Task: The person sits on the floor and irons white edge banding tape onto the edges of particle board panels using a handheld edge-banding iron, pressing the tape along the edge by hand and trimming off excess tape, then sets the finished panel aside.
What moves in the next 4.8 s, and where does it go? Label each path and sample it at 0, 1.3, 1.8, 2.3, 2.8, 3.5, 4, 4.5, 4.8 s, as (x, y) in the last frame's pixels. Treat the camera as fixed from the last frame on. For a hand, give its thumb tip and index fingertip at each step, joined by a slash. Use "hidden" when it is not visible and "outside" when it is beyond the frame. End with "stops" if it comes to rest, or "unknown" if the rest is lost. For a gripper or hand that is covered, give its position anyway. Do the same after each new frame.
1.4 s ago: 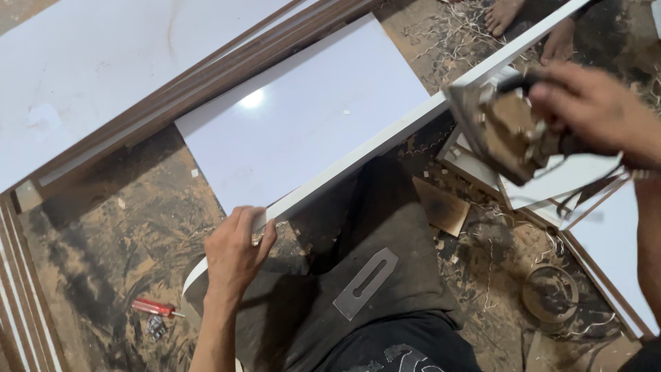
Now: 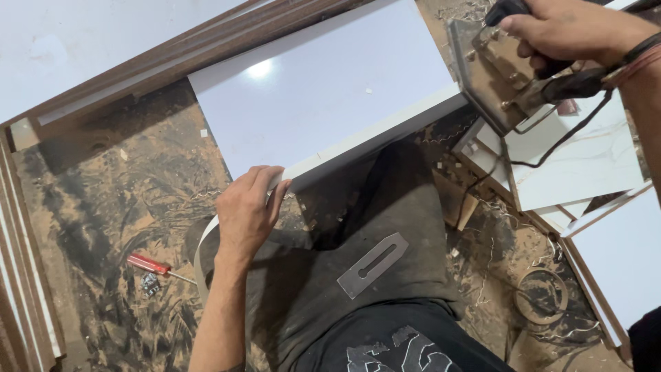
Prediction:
metal iron with black handle: (506, 74) (256, 192) (253, 198) (249, 198) (287, 177) (464, 98) (396, 130) (309, 177) (398, 118)
white laminated particle board panel: (423, 119) (450, 104) (444, 111) (447, 108) (458, 100) (402, 141) (361, 158) (448, 110) (365, 147)
long white edge banding tape: (205, 238) (190, 322) (186, 320) (187, 317) (189, 309) stops
left hand: (288, 180)/(279, 171) (282, 176)/(280, 179) (275, 172)/(272, 175) (257, 209)/(254, 201) (287, 194)/(265, 166) (323, 163)/(312, 147) (290, 193)/(280, 180) (281, 196)/(259, 172) (284, 187)/(273, 174)
right hand: (504, 24)/(512, 30) (284, 125)/(309, 116) (280, 126)/(306, 117) (277, 131)/(303, 123) (300, 118)/(319, 104) (469, 45)/(474, 55) (394, 88)/(405, 86) (294, 134)/(313, 118) (409, 72)/(413, 65)

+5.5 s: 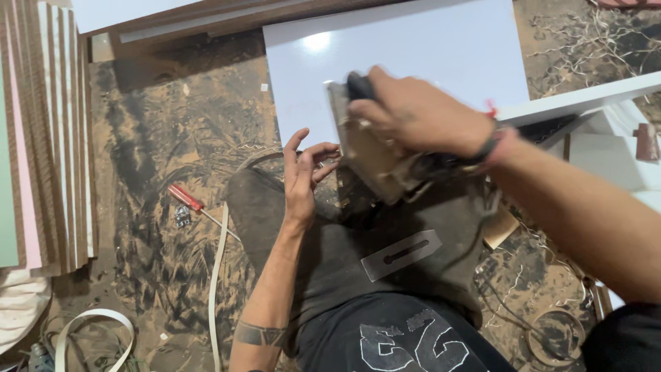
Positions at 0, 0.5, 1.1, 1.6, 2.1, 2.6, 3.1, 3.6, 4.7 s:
metal iron with black handle: (372, 143) (508, 120) (532, 282) (504, 192) stops
white laminated particle board panel: (522, 116) (447, 138) (477, 124) (521, 112) (534, 88) (505, 101) (448, 112) (417, 117) (450, 107)
left hand: (305, 154)/(305, 133) (354, 158)/(345, 139) (346, 145)/(341, 131) (351, 148)/(343, 137) (348, 134)/(345, 128) (356, 140)/(349, 125) (252, 149)/(251, 134) (211, 87)/(200, 82) (250, 140)/(219, 101)
right hand: (355, 103)/(372, 98) (518, 76)/(527, 53) (529, 251)/(529, 243) (563, 135)/(569, 137) (414, 86)/(420, 55) (326, 110)/(323, 82) (475, 82)/(476, 80) (471, 73)/(469, 74) (228, 140)/(219, 80)

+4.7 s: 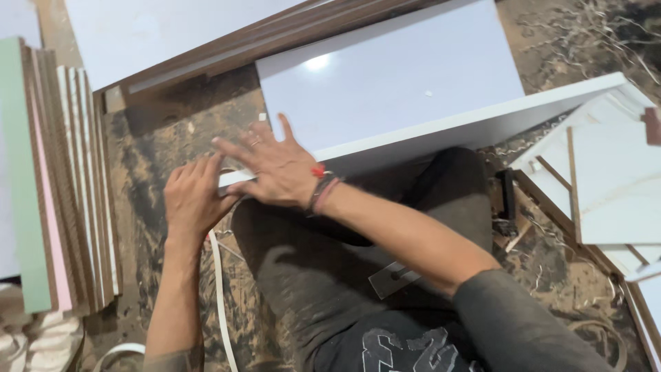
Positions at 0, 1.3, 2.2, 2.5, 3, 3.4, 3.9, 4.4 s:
white laminated particle board panel: (429, 139) (388, 156) (401, 150) (400, 151) (400, 155) (410, 157) (369, 161) (424, 143)
flat slotted metal blade: (393, 278) (392, 266) (338, 178) (316, 142) (283, 115) (410, 85) (538, 47) (511, 47)
left hand: (250, 184)/(219, 153) (376, 268)/(375, 261) (323, 158)/(344, 143) (335, 146)/(345, 145) (362, 146)/(351, 145) (474, 112)/(479, 115) (630, 79)/(619, 79) (501, 58)/(513, 46)
right hand: (227, 190)/(216, 137) (402, 144)/(400, 138) (568, 78)/(570, 79) (587, 90)/(591, 89) (592, 93)/(582, 97) (598, 85)/(591, 93) outside/(660, 48) (616, 72)/(651, 45)

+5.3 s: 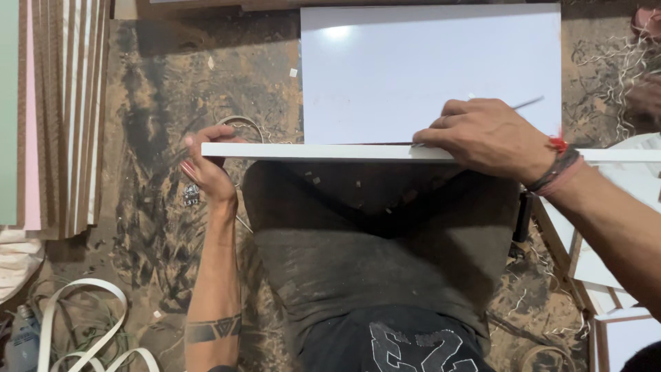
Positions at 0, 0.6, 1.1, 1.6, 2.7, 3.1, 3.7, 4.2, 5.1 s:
white laminated particle board panel: (403, 154) (412, 152) (419, 150) (467, 151) (420, 157) (446, 206) (420, 200) (401, 185) (569, 258)
flat slotted metal blade: (516, 107) (281, 78) (396, 242) (408, 270) stops
left hand: (184, 139)/(223, 129) (203, 138)/(225, 120) (306, 158)/(303, 135) (451, 158)/(456, 142) (222, 154)/(211, 139) (202, 233)/(199, 210) (238, 174)/(225, 173) (262, 124)/(253, 118) (486, 151)/(475, 114)
right hand: (444, 144)/(420, 134) (203, 128)/(208, 126) (396, 239)/(393, 230) (436, 222)/(438, 209) (457, 158)/(458, 143) (454, 265)/(449, 259) (437, 297)/(436, 270) (404, 288)/(398, 266) (545, 339)/(532, 316)

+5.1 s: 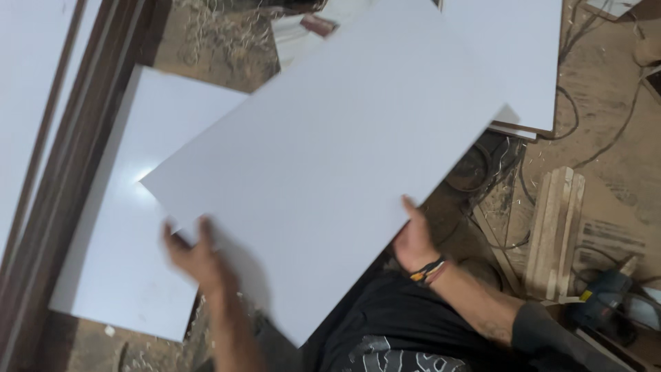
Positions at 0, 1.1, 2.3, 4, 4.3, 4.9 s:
white laminated particle board panel: (330, 160) (538, 53) hidden hidden hidden hidden
white laminated particle board panel: (124, 212) (124, 212) (105, 190) (87, 336) (85, 342) outside
left hand: (202, 220)/(166, 217) (456, 215)/(450, 208) (194, 321)/(179, 328) outside outside outside
right hand: (404, 197)/(389, 191) (480, 199)/(467, 202) (238, 130)/(233, 118) (153, 209)/(112, 190) (139, 249)/(123, 232) (161, 291)/(144, 281)

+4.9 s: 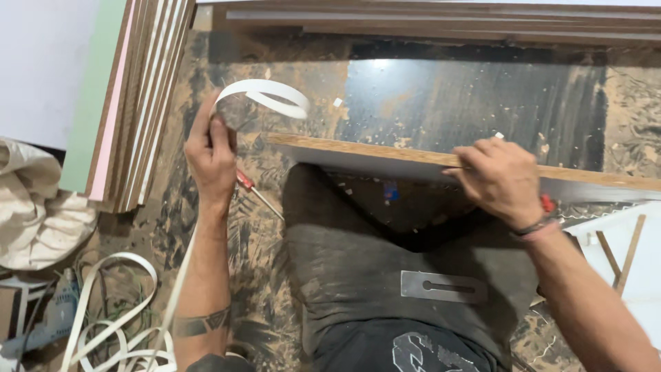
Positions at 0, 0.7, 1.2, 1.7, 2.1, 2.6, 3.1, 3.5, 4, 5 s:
metal iron with black handle: (549, 261) (549, 261) (549, 261) (549, 261) (549, 261) (538, 250) (532, 250) outside outside outside
white laminated particle board panel: (444, 167) (520, 181) (508, 179) (531, 181) (498, 166) (550, 175) (526, 166) (517, 165) (478, 163) (496, 163)
long white edge banding tape: (219, 109) (474, 153) (464, 163) (477, 161) (467, 155) (499, 156) (487, 152) (482, 151) (451, 152) (442, 151)
left hand: (223, 123)/(224, 99) (345, 141)/(345, 121) (320, 150)/(326, 134) (299, 145)/(310, 116) (639, 196)/outside (659, 185)/outside outside outside outside (557, 172)/(550, 168)
right hand: (449, 169)/(460, 155) (611, 180)/(611, 158) (619, 196)/(620, 177) outside outside (532, 237)/(549, 228) (533, 241)/(548, 234) outside outside outside

